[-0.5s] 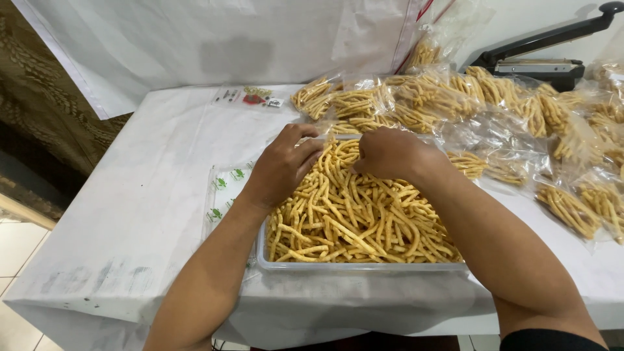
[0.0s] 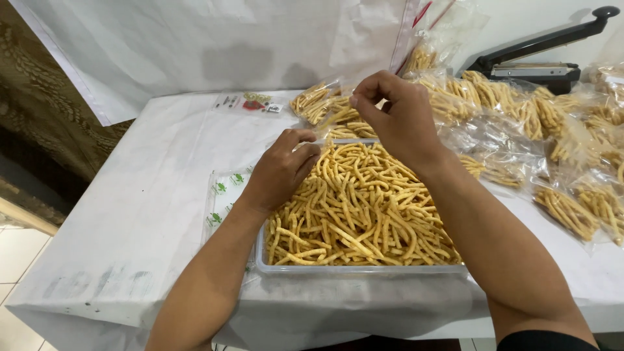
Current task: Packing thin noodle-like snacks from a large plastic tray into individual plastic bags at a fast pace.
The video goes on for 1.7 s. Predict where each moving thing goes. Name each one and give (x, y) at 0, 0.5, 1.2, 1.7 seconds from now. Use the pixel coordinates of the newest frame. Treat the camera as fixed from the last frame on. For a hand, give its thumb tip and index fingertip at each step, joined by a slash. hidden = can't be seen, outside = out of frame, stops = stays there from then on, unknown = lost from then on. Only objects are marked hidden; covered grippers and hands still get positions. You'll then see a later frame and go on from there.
pinch of yellow snack sticks: (355, 103) (345, 121) (319, 145) hidden
right hand: (355, 100)/(354, 95) (344, 112)/(346, 116) (319, 147)/(328, 146) (343, 167)/(357, 169)

